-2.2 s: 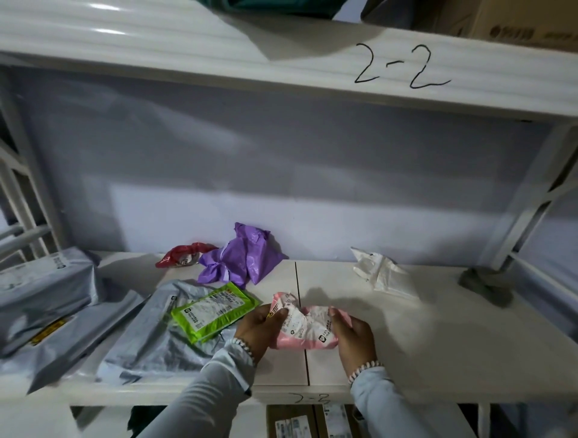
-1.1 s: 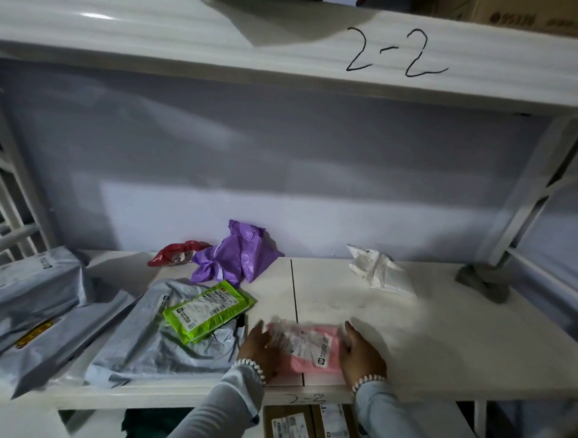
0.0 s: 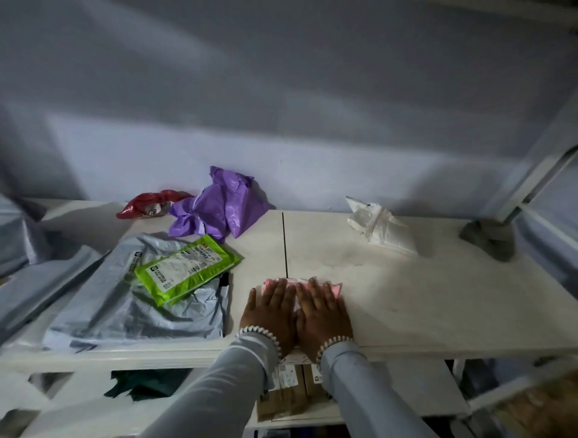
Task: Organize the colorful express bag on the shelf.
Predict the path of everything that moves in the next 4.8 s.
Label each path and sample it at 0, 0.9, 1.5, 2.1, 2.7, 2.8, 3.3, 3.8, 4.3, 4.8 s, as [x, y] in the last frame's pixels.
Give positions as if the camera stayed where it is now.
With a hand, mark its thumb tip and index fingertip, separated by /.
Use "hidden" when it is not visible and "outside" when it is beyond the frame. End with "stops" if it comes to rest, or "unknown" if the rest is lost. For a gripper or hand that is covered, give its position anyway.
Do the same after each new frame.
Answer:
pink mailer bag: [300, 291] [300, 290] [183, 274] [182, 280] stops
white padded mailer: [381, 227] [381, 227] [362, 208] [298, 227] [331, 269] [331, 269] [316, 277] [320, 285] [315, 270] [314, 274]
left hand: [296, 309]/[291, 281] [275, 280]/[266, 257] [160, 293]/[145, 290] [270, 245]/[278, 253] [296, 266]/[295, 280] [300, 278]/[297, 283] [275, 259]/[280, 275] [275, 275]/[266, 272] [324, 277]/[306, 251] [320, 280]/[305, 257]
right hand: [300, 311]/[298, 280] [349, 254]/[349, 241] [346, 237]/[348, 216] [370, 260]/[360, 258] [389, 266]/[377, 281] [377, 257]/[369, 279] [364, 261]/[360, 280] [368, 273]/[370, 274] [327, 277]/[321, 257] [325, 279]/[318, 257]

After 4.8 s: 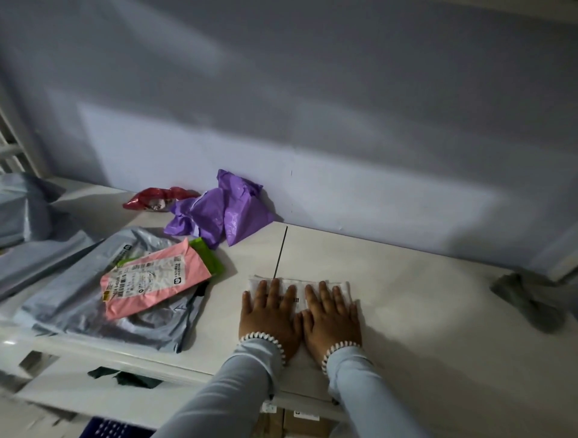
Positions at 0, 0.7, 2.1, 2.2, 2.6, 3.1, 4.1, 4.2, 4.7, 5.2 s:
white padded mailer: [300, 300] [301, 304] [130, 251] [86, 253] [75, 253] [73, 258] stops
purple mailer bag: [199, 217] [199, 217] [199, 217] [199, 217] [199, 217] [190, 208] [278, 280] [280, 283] [292, 309] [287, 316]
left hand: [301, 310]/[292, 279] [301, 312]/[294, 280] [71, 253]/[82, 243] [18, 259]/[32, 246] [17, 271]/[19, 266] [8, 275]/outside [232, 259]/[236, 263] [230, 264]/[232, 271] [261, 267]/[262, 280] [250, 294]/[244, 284]
right hand: [306, 309]/[307, 282] [309, 315]/[304, 290] [303, 323]/[308, 316] [290, 317]/[293, 310] [209, 255]/[210, 253] [196, 227]/[200, 223] [290, 262]/[286, 260] [289, 271]/[290, 272] [340, 269]/[311, 297] [326, 315]/[331, 326]

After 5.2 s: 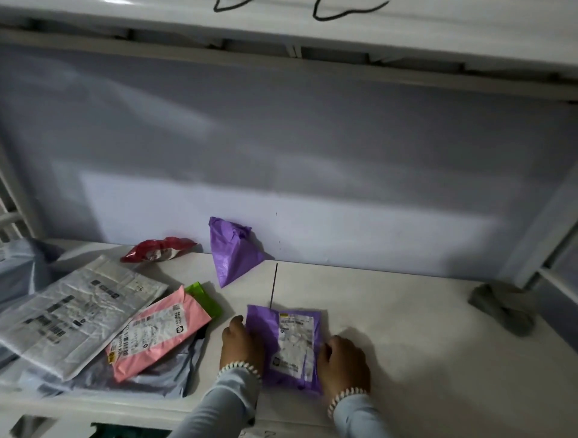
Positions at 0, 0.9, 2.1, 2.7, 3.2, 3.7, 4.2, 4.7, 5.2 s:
purple mailer bag: [285, 348] [284, 333] [283, 351] [177, 300] [119, 315] [107, 316] [88, 318] [103, 321] [103, 321]
larger purple mailer bag: [234, 250] [234, 250] [234, 250] [234, 250] [234, 250] [233, 240] [223, 280] [276, 303] [305, 310]
left hand: [249, 331]/[242, 322] [282, 340]/[279, 313] [267, 332]/[261, 337] [135, 281]/[141, 280] [76, 317]/[47, 294] [114, 353]/[111, 328] [157, 294]/[143, 288] [253, 294]/[255, 301] [299, 328]/[298, 315]
right hand: [321, 342]/[327, 354] [285, 351]/[290, 337] [283, 349]/[282, 336] [242, 319]/[248, 291] [212, 290]/[217, 281] [220, 276]/[223, 270] [254, 259]/[256, 264] [284, 302]/[273, 311] [309, 309]/[297, 319]

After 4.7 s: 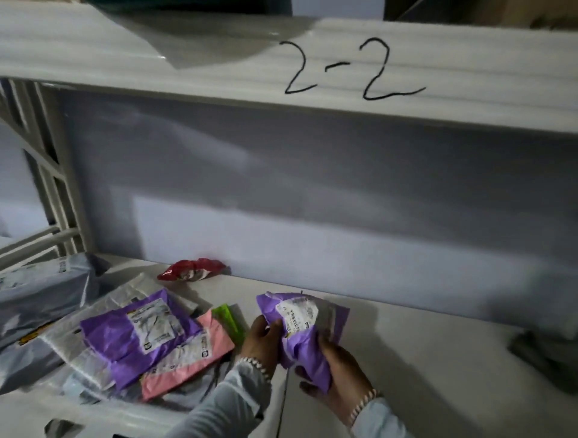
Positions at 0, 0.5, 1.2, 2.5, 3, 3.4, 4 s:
larger purple mailer bag: [304, 332] [334, 342] [330, 379] [327, 379] [328, 382] [331, 382] [284, 349]
left hand: [283, 320]/[284, 328] [327, 361]/[326, 347] [308, 345]/[293, 328] [330, 372]/[322, 345] [329, 400]/[318, 383] [335, 391]/[320, 372] [261, 308]/[254, 316]
right hand: [313, 332]/[301, 340] [338, 342]/[325, 350] [361, 361]/[372, 345] [330, 378]/[328, 362] [330, 380]/[330, 362] [338, 379]/[334, 352] [305, 331]/[308, 328]

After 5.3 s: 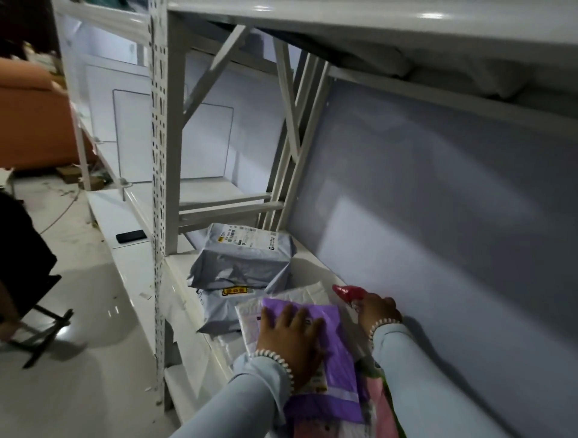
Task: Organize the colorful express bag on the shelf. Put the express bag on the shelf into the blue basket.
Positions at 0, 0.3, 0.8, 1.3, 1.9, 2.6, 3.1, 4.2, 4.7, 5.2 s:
larger purple mailer bag: [318, 357] [308, 353] [307, 362] stops
red mailer bag: [354, 295] [391, 312] outside outside outside outside outside outside outside outside
left hand: [328, 349]/[321, 314] [340, 325]/[326, 318] [430, 392]/[426, 407] outside outside outside outside outside outside outside
right hand: [351, 296]/[357, 298] [413, 310]/[421, 309] outside outside outside outside outside outside outside outside

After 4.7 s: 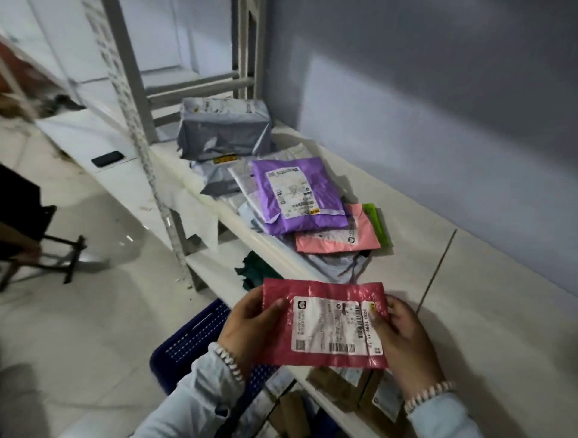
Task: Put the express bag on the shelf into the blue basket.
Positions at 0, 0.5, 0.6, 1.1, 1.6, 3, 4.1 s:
larger purple mailer bag: [296, 192] [296, 192] [296, 192] hidden hidden [281, 196] [241, 211]
red mailer bag: [325, 323] [223, 373] [219, 381] [217, 386] [208, 353] stops
left hand: [282, 304]/[287, 297] [162, 391]/[165, 373] [162, 402]/[166, 389] [190, 395]/[193, 381] [193, 375]/[186, 367] [233, 208]/[235, 211] [199, 234]/[199, 231]
right hand: [368, 312]/[368, 298] [245, 368]/[251, 348] [246, 370]/[250, 358] [229, 374]/[224, 369] [221, 354]/[226, 340] [276, 178]/[279, 168] [273, 198]/[281, 195]

